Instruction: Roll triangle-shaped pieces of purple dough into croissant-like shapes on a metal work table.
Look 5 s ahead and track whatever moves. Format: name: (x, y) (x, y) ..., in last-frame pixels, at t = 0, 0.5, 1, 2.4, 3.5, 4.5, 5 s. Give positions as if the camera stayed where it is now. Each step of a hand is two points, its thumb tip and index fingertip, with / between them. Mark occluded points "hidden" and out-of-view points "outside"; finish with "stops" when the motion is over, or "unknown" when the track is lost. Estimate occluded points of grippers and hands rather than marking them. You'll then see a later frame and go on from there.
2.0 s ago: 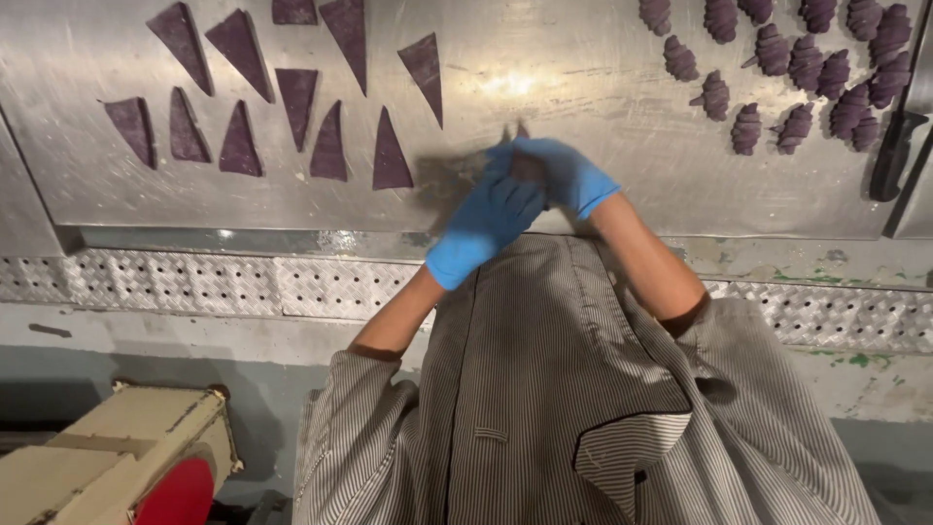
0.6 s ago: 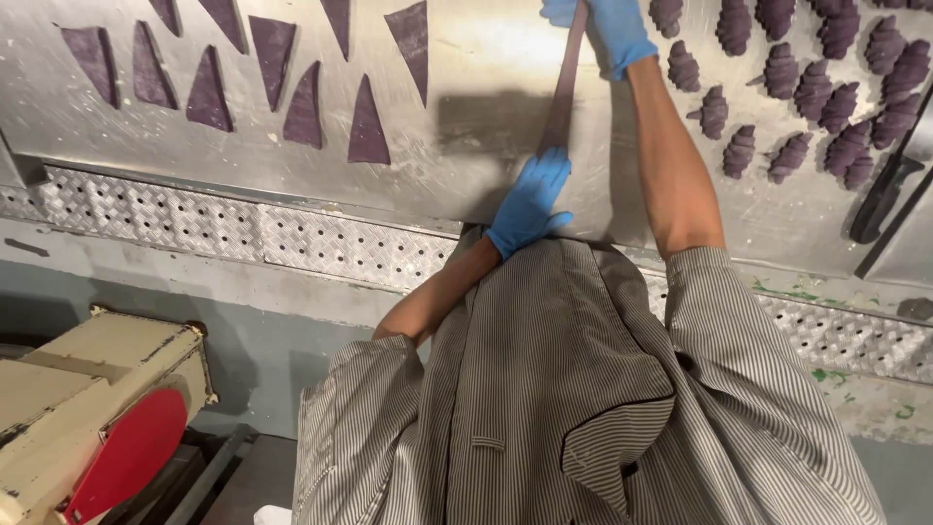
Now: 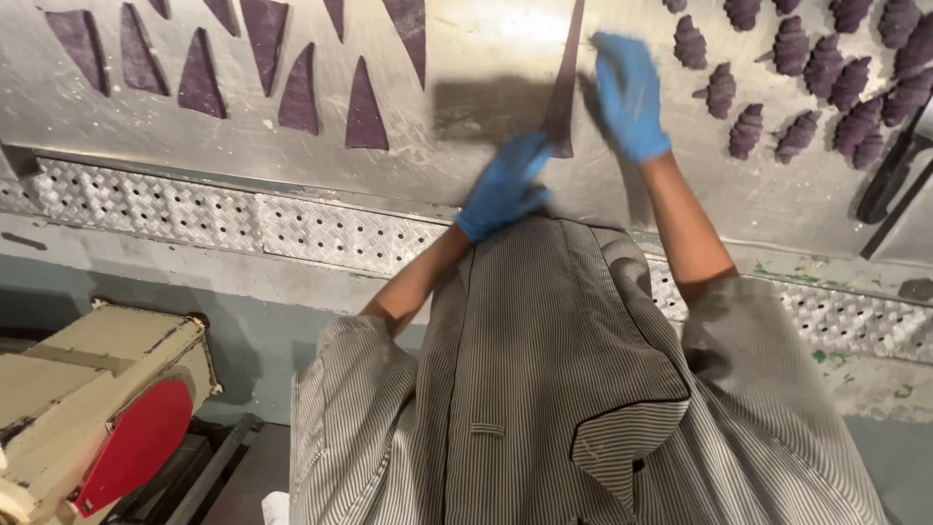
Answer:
purple dough piece: (563, 96) (561, 112) (561, 108) (561, 113) (563, 95) (587, 94) (618, 124)
left hand: (546, 196)/(546, 146) (524, 151)/(536, 143) (545, 149)/(553, 121) (550, 147)/(546, 130) (556, 125)/(555, 99) (574, 94)/(586, 79) (609, 143)/(614, 106)
right hand: (586, 75)/(590, 47) (574, 164)/(566, 150) (565, 152)/(568, 145) (559, 155)/(560, 142) (561, 123)/(564, 101) (600, 106)/(611, 37) (635, 142)/(637, 74)

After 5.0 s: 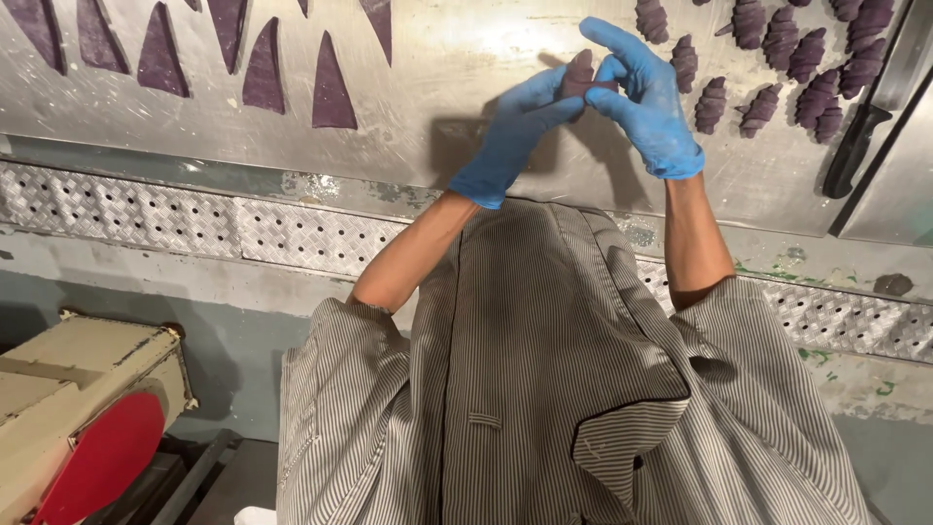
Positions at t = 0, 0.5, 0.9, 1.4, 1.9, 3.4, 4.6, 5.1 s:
purple dough piece: (577, 82) (599, 91) (604, 90) (620, 92) (644, 86) (650, 133) stops
purple dough piece: (379, 20) (379, 20) (379, 20) (379, 20) (379, 20) (391, 15) (484, 85) (490, 48)
left hand: (571, 104)/(575, 70) (586, 105)/(596, 77) (597, 108)/(604, 80) (623, 110)/(625, 78) (654, 104)/(666, 72) (392, 8)/(387, 3) (519, 178)/(499, 117) (522, 172)/(503, 112)
right hand: (595, 100)/(592, 28) (619, 107)/(622, 37) (628, 112)/(636, 43) (654, 110)/(666, 39) (682, 106)/(694, 35) (536, 139)/(545, 126) (483, 65)/(473, 68) unknown

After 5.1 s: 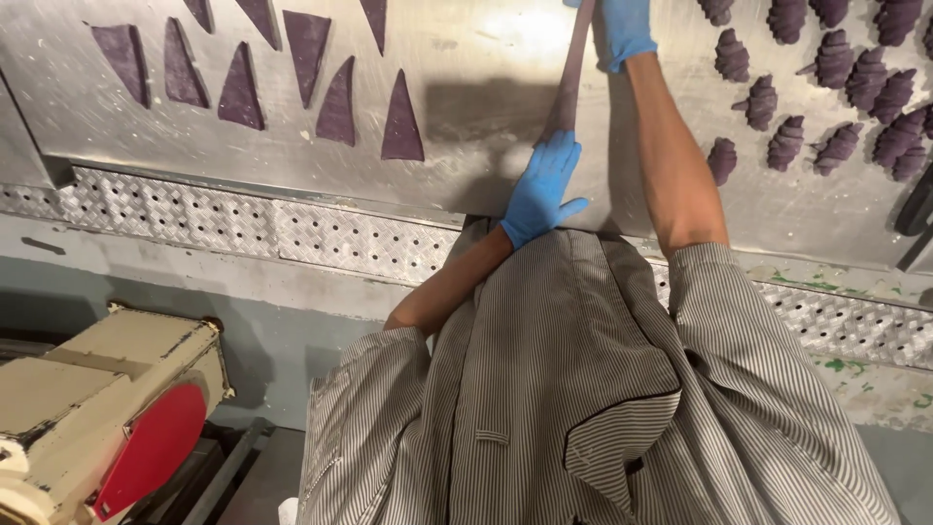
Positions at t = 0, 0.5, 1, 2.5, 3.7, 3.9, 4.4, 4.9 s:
purple dough piece: (569, 85) (565, 98) (564, 122) (562, 119) (566, 107) (567, 105) (568, 96) (570, 85)
left hand: (590, 205)/(574, 145) (583, 211)/(584, 149) (525, 144)/(531, 137) (540, 145)/(536, 143) (547, 138)/(552, 123) (554, 141)/(557, 119) (558, 123)/(556, 103) (561, 110)/(561, 84)

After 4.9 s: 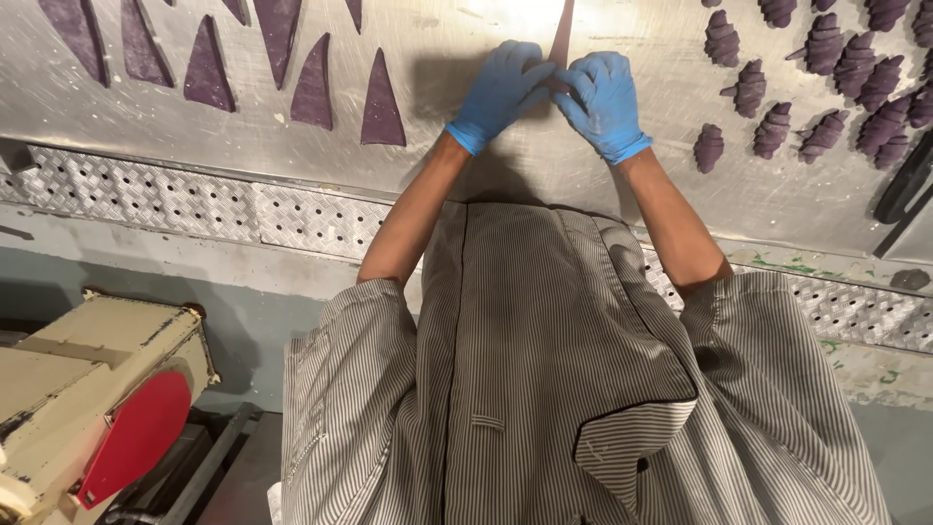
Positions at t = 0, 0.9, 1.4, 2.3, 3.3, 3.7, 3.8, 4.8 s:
purple dough piece: (558, 64) (578, 74) (600, 113) (619, 122) (638, 131) (634, 132) (651, 132) (645, 140)
purple dough piece: (382, 108) (382, 108) (382, 108) (382, 108) (382, 108) (382, 108) (382, 108) (521, 142)
left hand: (549, 91)/(549, 63) (565, 87)/(581, 70) (593, 127)/(604, 95) (610, 132)/(622, 95) (619, 131)/(642, 98) (504, 126)/(496, 97) (410, 122)/(369, 100) (524, 159)/(520, 119)
right hand: (555, 92)/(561, 70) (591, 88)/(592, 29) (615, 137)/(619, 68) (641, 138)/(651, 70) (652, 147)/(646, 103) (628, 138)/(632, 136) (626, 138)/(656, 140) (537, 165)/(536, 143)

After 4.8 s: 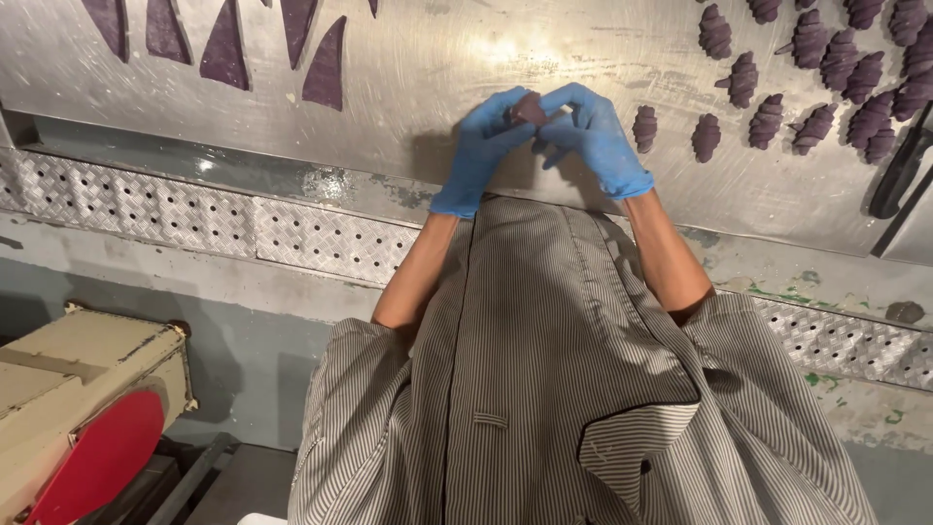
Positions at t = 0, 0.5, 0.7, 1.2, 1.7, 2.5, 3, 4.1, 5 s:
purple dough piece: (526, 111) (525, 124) (506, 123) (499, 102) (502, 106) (492, 69) (492, 87) (490, 88) (493, 74)
purple dough piece: hidden hidden (574, 67) outside stops
left hand: (529, 130)/(526, 91) (516, 129)/(521, 119) (479, 122)/(484, 106) (466, 101)/(485, 90) (498, 154)/(472, 132) (532, 171)/(511, 117) (474, 157)/(478, 125) (474, 138)/(476, 125) (498, 109)/(482, 99)
right hand: (543, 127)/(542, 106) (539, 123)/(531, 117) (599, 58)/(587, 60) (542, 89)/(541, 112) (506, 86)/(508, 88) (492, 15)/(490, 15) (515, 151)/(516, 122) (516, 138)/(512, 125) (498, 125)/(504, 106)

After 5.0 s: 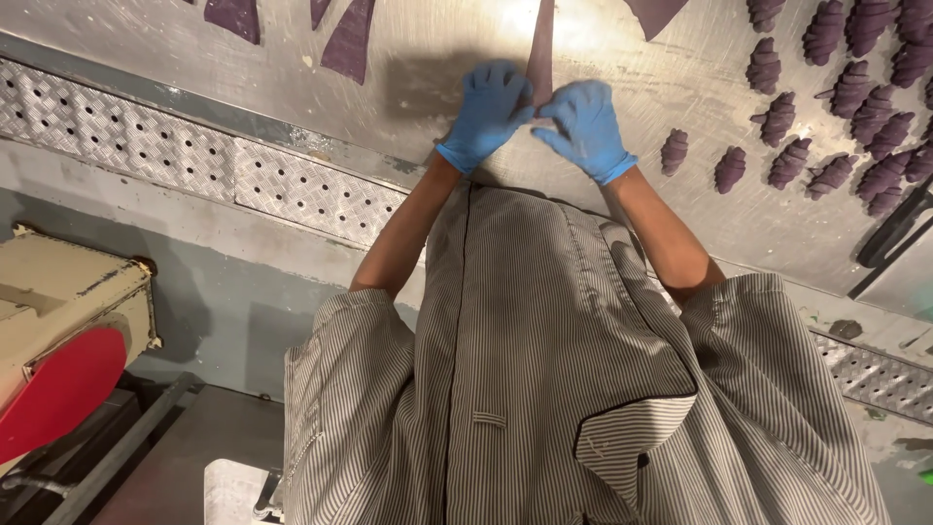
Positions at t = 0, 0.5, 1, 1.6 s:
purple dough piece: (539, 73) (538, 68) (541, 48) (546, 20)
left hand: (536, 108)/(521, 95) (533, 113)/(529, 95) (535, 95)/(530, 68) (544, 59)/(541, 28)
right hand: (536, 128)/(545, 110) (538, 112)/(539, 97) (539, 90)/(541, 65) (541, 58)/(549, 26)

